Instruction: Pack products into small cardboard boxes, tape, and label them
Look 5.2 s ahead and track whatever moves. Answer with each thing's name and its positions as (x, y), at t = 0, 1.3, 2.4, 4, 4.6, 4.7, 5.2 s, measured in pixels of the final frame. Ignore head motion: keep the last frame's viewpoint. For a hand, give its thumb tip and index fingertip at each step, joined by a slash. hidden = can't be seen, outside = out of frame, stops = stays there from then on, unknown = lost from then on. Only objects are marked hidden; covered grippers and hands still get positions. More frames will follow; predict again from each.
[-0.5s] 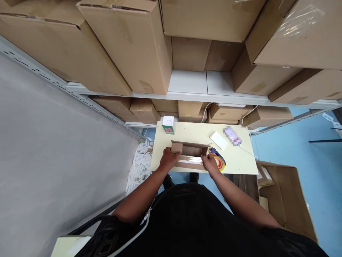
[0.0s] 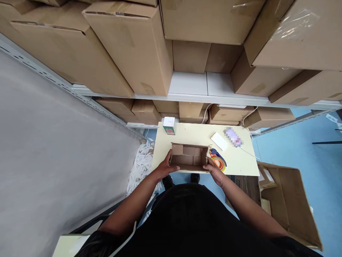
small brown cardboard box: (190, 158) (183, 190) outside outside outside outside outside
left hand: (179, 167)/(172, 149) (185, 218)/(171, 205) outside outside unknown
right hand: (204, 166)/(202, 156) (195, 172)/(191, 170) outside outside outside outside outside

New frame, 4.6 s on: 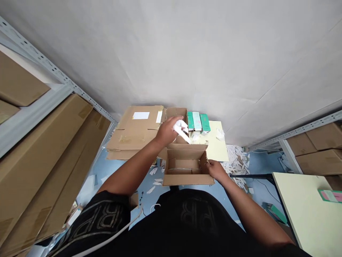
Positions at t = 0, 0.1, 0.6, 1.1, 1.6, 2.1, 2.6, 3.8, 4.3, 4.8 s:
small brown cardboard box: (187, 165) (187, 166) (206, 170) (246, 175) (324, 238) (337, 221) (332, 219) stops
green and white product box: (331, 196) (331, 196) (331, 196) (331, 196) (331, 196) (331, 196) outside outside outside outside
bunch of white paper strips: (181, 130) (187, 145) (211, 173) (305, 211) (305, 211) (305, 211) (305, 211) hidden hidden hidden
left hand: (182, 128)/(183, 120) (188, 142)/(190, 133) (207, 168)/(209, 156) (230, 164)/(233, 164) (288, 196)/(290, 197) outside outside outside (333, 204)/(330, 203) (323, 199)/(316, 196)
right hand: (206, 164)/(206, 168) (206, 164)/(207, 168) (227, 173)/(226, 177) (265, 196)/(260, 198) outside outside outside outside outside outside

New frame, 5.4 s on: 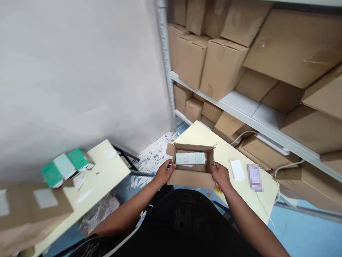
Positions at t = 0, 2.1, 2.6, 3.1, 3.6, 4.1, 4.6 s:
small brown cardboard box: (191, 166) (56, 238) (50, 250) (66, 241) (136, 193) (186, 166) (196, 148)
bunch of white paper strips: hidden hidden (114, 203) (123, 202) (188, 154) stops
right hand: (213, 164)/(212, 170) (77, 211)/(82, 215) (66, 232)/(70, 236) (86, 234)/(88, 241) (153, 201)/(155, 208) (203, 178)/(203, 184) (208, 162)/(206, 164)

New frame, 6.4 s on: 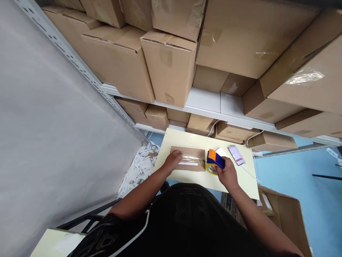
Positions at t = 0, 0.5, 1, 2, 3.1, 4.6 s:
blue and orange tape dispenser with yellow roll: (214, 161) (190, 156) (189, 158) (189, 158) (214, 168) (214, 173)
left hand: (182, 152)/(183, 154) (182, 155)/(184, 157) (174, 156)/(176, 159) (179, 164)/(179, 153) (179, 165)/(179, 151) (181, 162)/(181, 162)
right hand: (218, 166)/(220, 157) (197, 162)/(193, 149) (197, 164)/(192, 151) (197, 164)/(193, 152) (216, 171)/(212, 161) (219, 174)/(221, 172)

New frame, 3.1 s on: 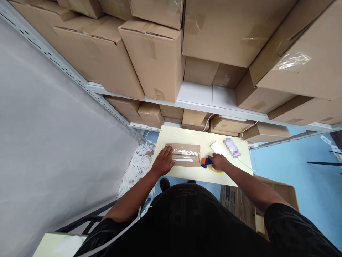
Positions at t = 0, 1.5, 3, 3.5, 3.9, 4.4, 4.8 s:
small brown cardboard box: (183, 155) (187, 153) (184, 152) (183, 153) (182, 159) (181, 162) (186, 151)
blue and orange tape dispenser with yellow roll: (211, 163) (212, 167) (205, 188) (194, 183) (198, 165) stops
left hand: (175, 161)/(174, 148) (176, 158)/(176, 159) (205, 158)/(205, 156) (200, 147)/(198, 140) (175, 171)/(176, 150) (177, 184)/(180, 160) (191, 169)/(186, 150)
right hand: (212, 165)/(208, 156) (216, 168)/(218, 166) (208, 187)/(209, 183) (197, 183)/(197, 178) (200, 168)/(199, 166) (200, 167)/(198, 164) unknown

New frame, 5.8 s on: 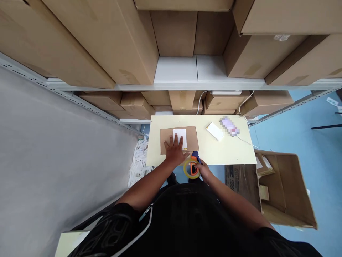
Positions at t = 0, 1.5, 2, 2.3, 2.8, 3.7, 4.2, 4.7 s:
small brown cardboard box: (179, 140) (169, 140) (170, 139) (170, 140) (169, 140) (168, 141) (173, 142) (175, 137)
blue and orange tape dispenser with yellow roll: (192, 165) (201, 158) (187, 170) (185, 169) (214, 132) (187, 67) stops
left hand: (189, 154)/(182, 137) (179, 155)/(181, 141) (180, 155)/(181, 140) (181, 155)/(181, 140) (180, 154)/(181, 140) (164, 146)/(165, 137) (155, 157)/(156, 149) (158, 145)/(157, 136)
right hand: (197, 166)/(195, 161) (204, 158)/(200, 152) (186, 170)/(180, 165) (185, 168)/(181, 161) (217, 133)/(216, 125) (199, 79)/(201, 86) (190, 149)/(187, 149) (192, 137)/(192, 134)

